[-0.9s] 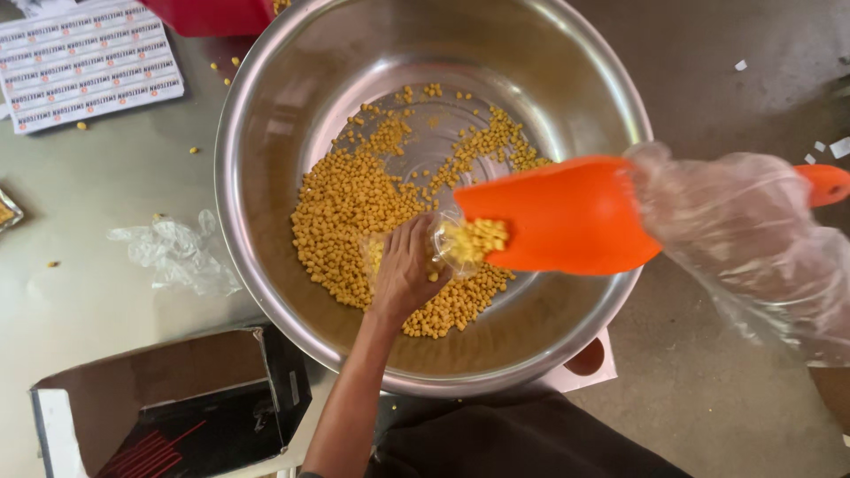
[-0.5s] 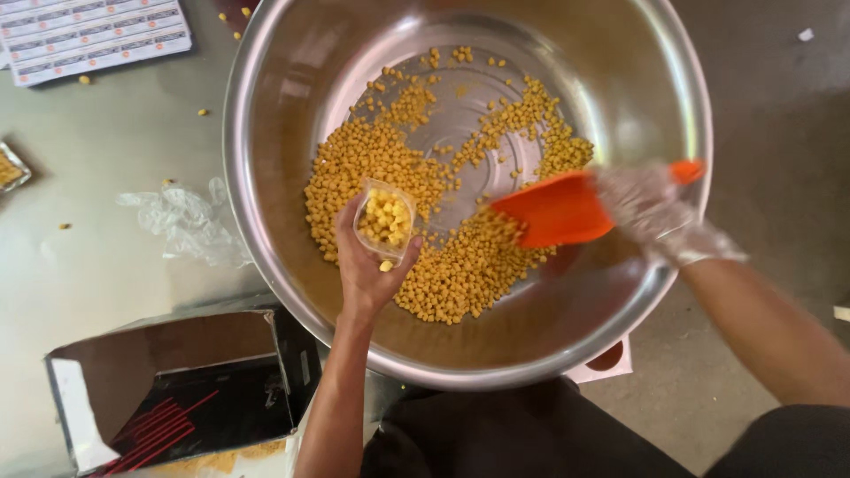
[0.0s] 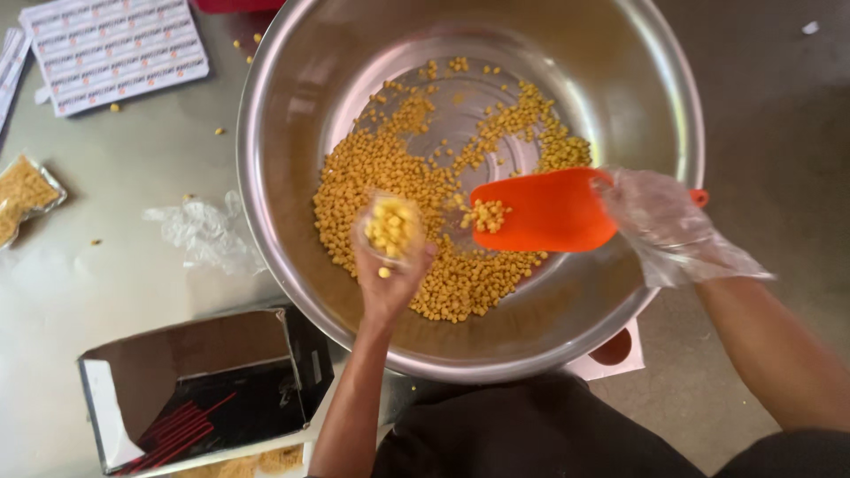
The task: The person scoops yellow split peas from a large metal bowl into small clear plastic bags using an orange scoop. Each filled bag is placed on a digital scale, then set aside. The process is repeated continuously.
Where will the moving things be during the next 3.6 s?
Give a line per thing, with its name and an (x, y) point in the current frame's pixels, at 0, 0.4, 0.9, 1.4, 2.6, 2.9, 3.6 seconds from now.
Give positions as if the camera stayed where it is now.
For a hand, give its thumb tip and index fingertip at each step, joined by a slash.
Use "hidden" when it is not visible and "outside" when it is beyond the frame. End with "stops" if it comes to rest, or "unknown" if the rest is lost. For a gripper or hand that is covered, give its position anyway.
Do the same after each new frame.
orange plastic scoop: (560, 210) (470, 209) stops
small clear bag of split peas: (392, 228) (439, 238) (477, 286) (463, 263) (517, 278) (327, 393) (161, 385)
left hand: (435, 245)/(376, 204) (465, 254)/(411, 208) (480, 286)/(445, 220) (480, 274)/(446, 230) (415, 426)/(407, 406) outside/(337, 472) outside
right hand: (593, 191)/(594, 189) (511, 235)/(521, 192) (499, 265)/(498, 262) (512, 272)/(500, 223) (524, 264)/(516, 268) (346, 378)/(344, 354) (143, 367)/(147, 356)

